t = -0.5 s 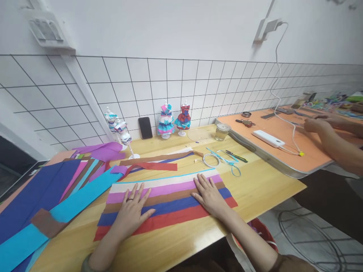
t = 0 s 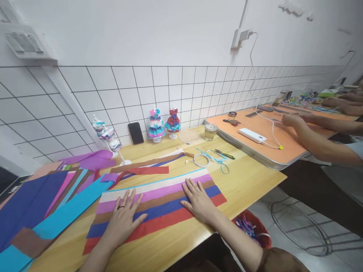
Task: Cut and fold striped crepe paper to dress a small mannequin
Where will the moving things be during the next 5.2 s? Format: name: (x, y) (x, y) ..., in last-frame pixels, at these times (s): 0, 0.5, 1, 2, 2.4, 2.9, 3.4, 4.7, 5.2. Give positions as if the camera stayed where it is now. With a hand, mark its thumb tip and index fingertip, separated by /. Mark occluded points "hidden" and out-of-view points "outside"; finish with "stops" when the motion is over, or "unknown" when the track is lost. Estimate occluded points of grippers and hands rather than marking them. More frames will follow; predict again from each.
right hand: (181, 202)/(182, 184) (175, 208)/(176, 186) (185, 202)/(186, 183) (225, 184)/(220, 178) (217, 184)/(217, 181) (221, 188)/(218, 183) (221, 189)/(217, 185) (211, 190)/(211, 187) (212, 189)/(212, 187)

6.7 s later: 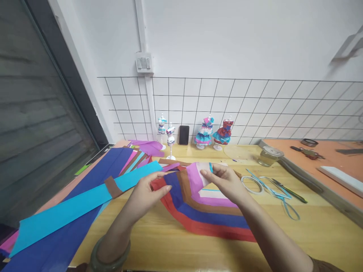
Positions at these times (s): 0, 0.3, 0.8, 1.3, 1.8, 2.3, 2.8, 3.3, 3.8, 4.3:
striped crepe paper sheet: (203, 207) (200, 206) (200, 206) (204, 202) (158, 158) (142, 173) (153, 200) (162, 224) (175, 217) (179, 224)
left hand: (171, 186)/(173, 176) (175, 179)/(180, 175) (178, 180)/(183, 176) (187, 177)/(189, 170) (129, 130)/(129, 123) (141, 97)/(144, 103) unknown
right hand: (203, 171)/(207, 180) (217, 173)/(222, 186) (224, 177)/(225, 191) (237, 180)/(232, 187) (209, 201)/(207, 180) (146, 270)/(143, 226) (156, 270)/(146, 247) (251, 222)/(245, 212) (248, 218)/(242, 215) (273, 202)/(268, 198)

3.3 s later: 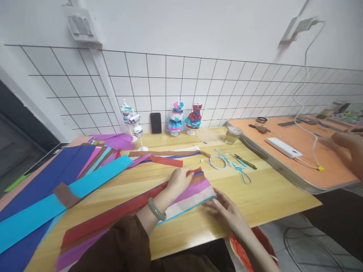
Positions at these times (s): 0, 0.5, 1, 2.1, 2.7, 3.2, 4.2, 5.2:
striped crepe paper sheet: (139, 217) (155, 206) (160, 211) (154, 214) (156, 213) (157, 212) (156, 212) (143, 215)
yellow and black thread snips: (246, 162) (246, 162) (246, 162) (254, 177) (224, 189) (221, 191) (217, 189) (214, 202)
left hand: (194, 173)/(196, 175) (189, 167)/(188, 170) (186, 176)/(188, 178) (176, 183)/(176, 177) (176, 182)/(177, 179) (176, 180)/(178, 178) (175, 180)/(176, 177) (206, 196)/(204, 201)
right hand: (213, 198)/(211, 189) (212, 194)/(208, 192) (233, 175)/(230, 172) (255, 185)/(247, 178) (230, 190)/(225, 199) (225, 193)/(223, 202) (222, 192)/(221, 201) (215, 212)/(217, 204)

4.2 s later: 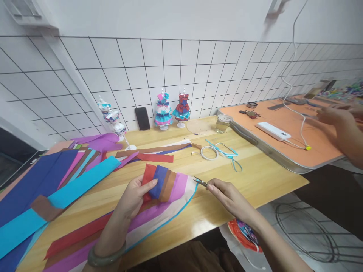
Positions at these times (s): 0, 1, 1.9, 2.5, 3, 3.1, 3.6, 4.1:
striped crepe paper sheet: (142, 215) (128, 222) stops
yellow and black thread snips: (204, 184) (200, 199) (208, 199) (198, 196) (195, 191) (195, 192) (189, 193) (188, 194)
left hand: (158, 180)/(161, 176) (191, 194)/(190, 199) (207, 204)/(205, 202) (197, 198)/(197, 202) (193, 196)/(195, 198) (188, 193)/(189, 194) (183, 195)/(185, 194) (180, 193)/(184, 196)
right hand: (209, 187)/(210, 196) (202, 209)/(205, 200) (213, 195)/(213, 215) (202, 198)/(203, 212) (198, 194)/(194, 201) (195, 197)/(193, 195) (189, 200)/(190, 196) (187, 201)/(187, 194)

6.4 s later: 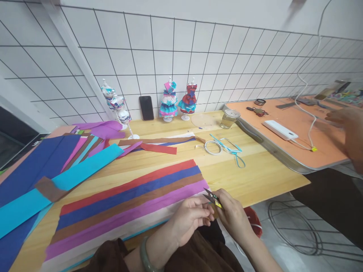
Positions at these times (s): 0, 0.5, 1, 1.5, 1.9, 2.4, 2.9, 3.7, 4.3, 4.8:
striped crepe paper sheet: (132, 209) (132, 209) (132, 209) (132, 209) (132, 209) (135, 206) (141, 198) (127, 214) (128, 214) (127, 211)
yellow and black thread snips: (214, 199) (254, 186) (245, 186) (229, 191) (221, 191) (222, 190) (215, 178) (199, 188) (208, 188) (202, 179)
left hand: (213, 214)/(216, 206) (208, 216)/(213, 212) (201, 211)/(203, 208) (202, 210)/(203, 210) (187, 171)/(187, 167) (189, 162)/(186, 163) (171, 162)/(175, 163) (147, 193)/(152, 190) (155, 191)/(161, 184) (154, 185)/(160, 177)
right hand: (216, 203)/(208, 198) (250, 190)/(251, 185) (243, 189)/(243, 184) (225, 191)/(223, 195) (214, 194)/(217, 197) (213, 193)/(217, 196) (200, 185)/(207, 183) (185, 196)/(188, 197) (214, 193)/(206, 195) (205, 182)/(204, 188)

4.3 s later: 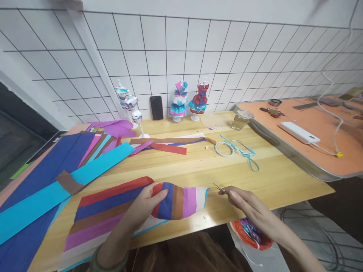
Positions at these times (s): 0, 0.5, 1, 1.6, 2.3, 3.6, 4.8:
yellow and black thread snips: (223, 190) (216, 181) (216, 182) (211, 182) stops
left hand: (169, 190)/(174, 183) (168, 183)/(173, 177) (168, 183)/(173, 176) (168, 184)/(173, 177) (169, 184)/(173, 177) (169, 183)/(173, 174) (175, 188)/(178, 173)
right hand: (230, 195)/(220, 197) (220, 183)/(218, 190) (220, 184)/(218, 191) (215, 183)/(213, 189) (216, 183)/(215, 191) (220, 181)/(219, 189) (217, 182)/(218, 187)

